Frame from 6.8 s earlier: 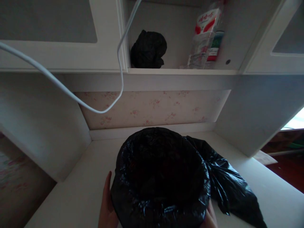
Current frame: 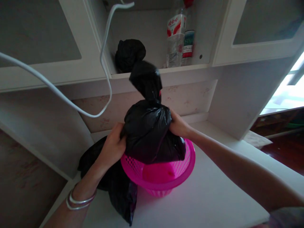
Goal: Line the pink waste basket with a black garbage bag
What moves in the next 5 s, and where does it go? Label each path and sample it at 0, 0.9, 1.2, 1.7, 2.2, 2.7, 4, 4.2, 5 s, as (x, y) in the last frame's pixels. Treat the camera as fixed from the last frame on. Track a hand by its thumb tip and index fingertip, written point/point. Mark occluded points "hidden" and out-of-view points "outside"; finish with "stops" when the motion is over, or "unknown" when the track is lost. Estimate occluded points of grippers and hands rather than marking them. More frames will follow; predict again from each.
black garbage bag: (151, 127) (146, 149) (146, 147) (149, 152) (153, 153) (152, 158) (153, 154) (153, 154) (156, 144)
right hand: (162, 121)/(158, 115) (159, 153)/(158, 146) (158, 155)/(149, 142) (157, 156)/(156, 156) (176, 143)/(177, 149) (163, 152)/(154, 147) (234, 143)/(253, 146) unknown

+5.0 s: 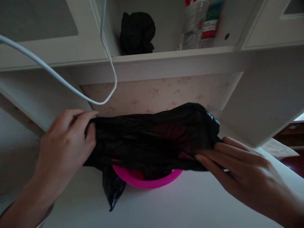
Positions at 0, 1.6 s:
black garbage bag: (152, 139) (151, 160)
left hand: (94, 128)/(100, 117) (104, 171)/(106, 167)
right hand: (202, 159)/(195, 157) (188, 172)/(187, 170)

